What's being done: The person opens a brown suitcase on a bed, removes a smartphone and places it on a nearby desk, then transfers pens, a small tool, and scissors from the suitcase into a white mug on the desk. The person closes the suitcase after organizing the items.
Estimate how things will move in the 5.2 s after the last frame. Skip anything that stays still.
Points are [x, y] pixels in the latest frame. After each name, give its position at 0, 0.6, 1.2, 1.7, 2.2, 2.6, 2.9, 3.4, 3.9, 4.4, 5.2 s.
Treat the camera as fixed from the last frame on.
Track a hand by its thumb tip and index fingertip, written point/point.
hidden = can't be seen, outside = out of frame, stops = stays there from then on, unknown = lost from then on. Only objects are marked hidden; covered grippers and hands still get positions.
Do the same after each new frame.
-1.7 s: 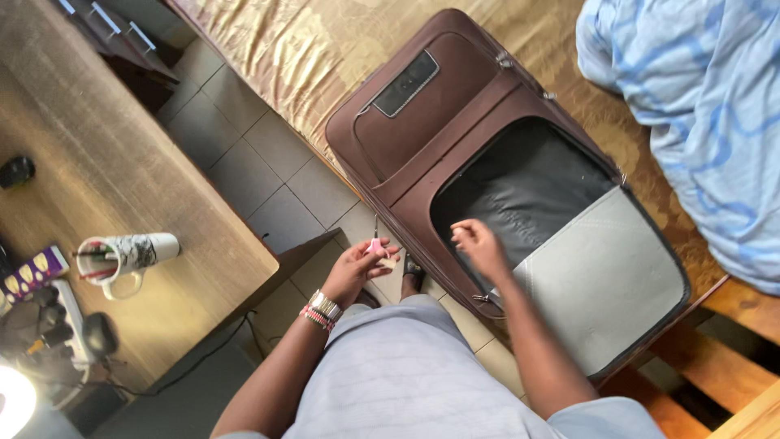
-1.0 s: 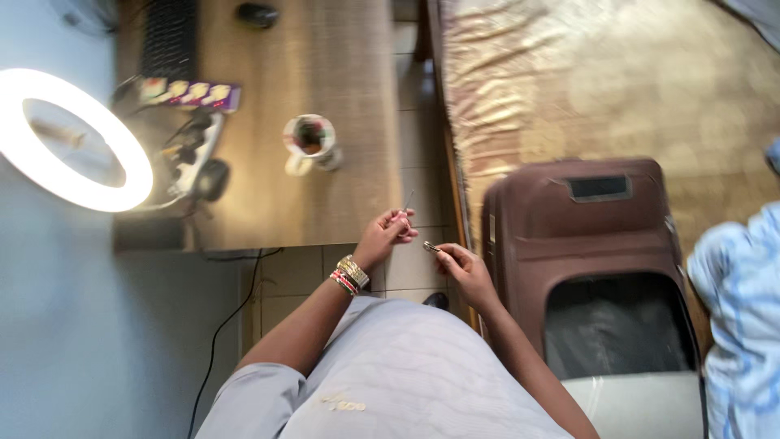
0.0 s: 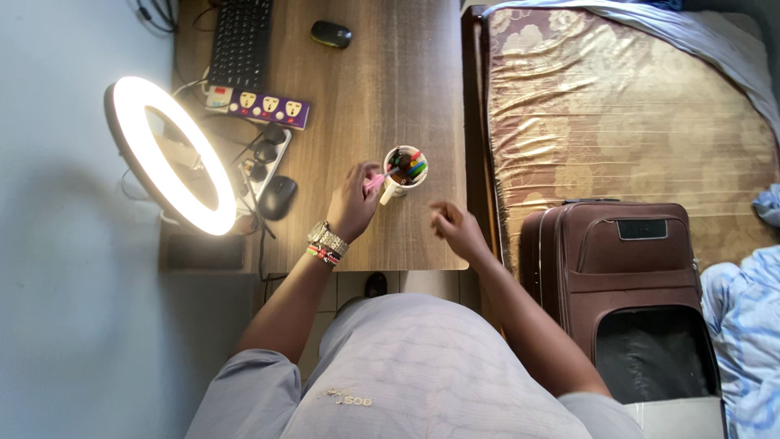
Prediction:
white mug with pens: [405, 168] [405, 168] [410, 178] [432, 195] [474, 187] [475, 131] [477, 26] outside outside outside outside
pink-handled scissors: [377, 182] [402, 141] hidden hidden hidden hidden hidden hidden hidden hidden hidden
left hand: [378, 185]/[375, 170] [392, 139]/[405, 134] [429, 201]/[402, 142] [457, 207]/[416, 168] [507, 194]/[459, 150] [498, 150]/[458, 111] [475, 126]/[442, 104] [449, 83]/[432, 54] [449, 80]/[437, 51] [454, 76]/[437, 47] [433, 146]/[415, 115]
right hand: [433, 216]/[430, 210] [477, 244]/[471, 234] [459, 217]/[449, 211] [472, 202]/[460, 185] [479, 216]/[460, 170] [477, 161]/[461, 120] [468, 55]/[468, 21] outside outside outside [469, 140]/[444, 109]

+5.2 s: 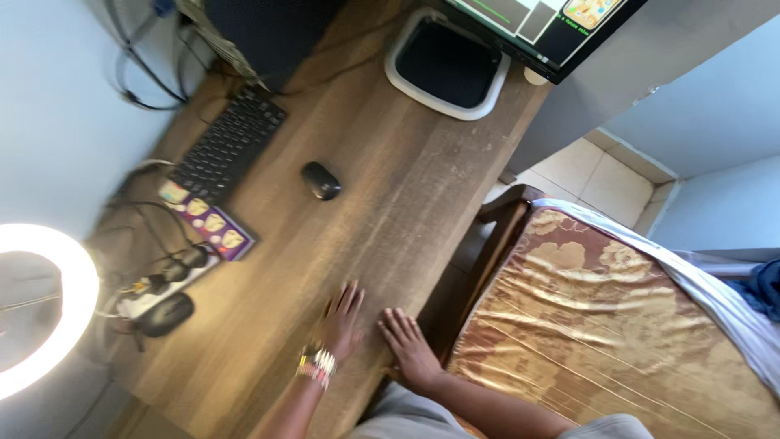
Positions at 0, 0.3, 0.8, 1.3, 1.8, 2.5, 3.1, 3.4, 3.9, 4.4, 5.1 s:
left hand: [359, 333]/[362, 292] [294, 409]/[288, 361] [257, 423]/[259, 372] [257, 422]/[258, 370] [247, 403]/[266, 369] [263, 394]/[275, 345] outside outside outside outside outside
right hand: [385, 366]/[383, 317] [357, 388]/[360, 328] [328, 407]/[332, 338] [327, 407]/[334, 336] outside/[318, 427] outside outside outside outside outside outside

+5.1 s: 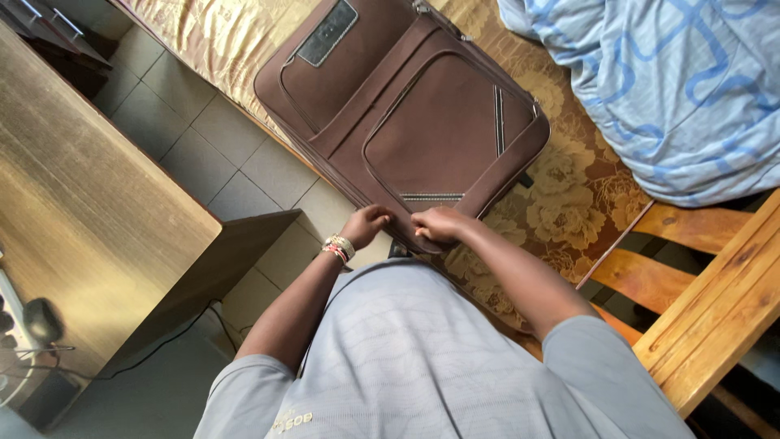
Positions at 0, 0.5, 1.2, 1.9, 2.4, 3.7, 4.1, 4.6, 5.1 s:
brown suitcase: [402, 119] [402, 119] [402, 119] [393, 100] [384, 62] [416, 104] [416, 105] [416, 107] [398, 93]
left hand: [388, 219]/[390, 213] [417, 236]/[414, 233] [419, 226]/[416, 224] [352, 136]/[349, 137] [371, 99]/[370, 98] [389, 127]/[386, 118] [364, 103]/[365, 92] [321, 64]/[317, 45] [308, 64]/[312, 53]
right hand: [416, 230]/[421, 232] [430, 216]/[434, 219] [432, 222]/[432, 224] [412, 186]/[413, 186] [381, 111]/[383, 101] [548, 123]/[554, 133] [554, 114]/[565, 115] [448, 41]/[454, 42] [434, 22]/[442, 24]

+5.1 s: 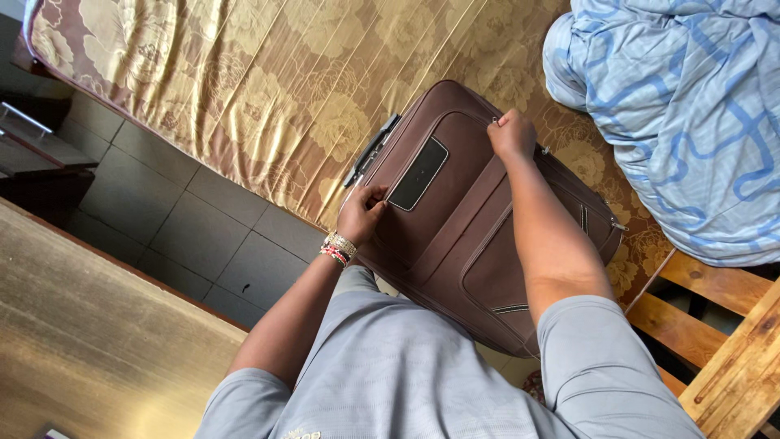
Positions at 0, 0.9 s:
right hand: [492, 124]/[501, 126] [446, 107]/[441, 100]

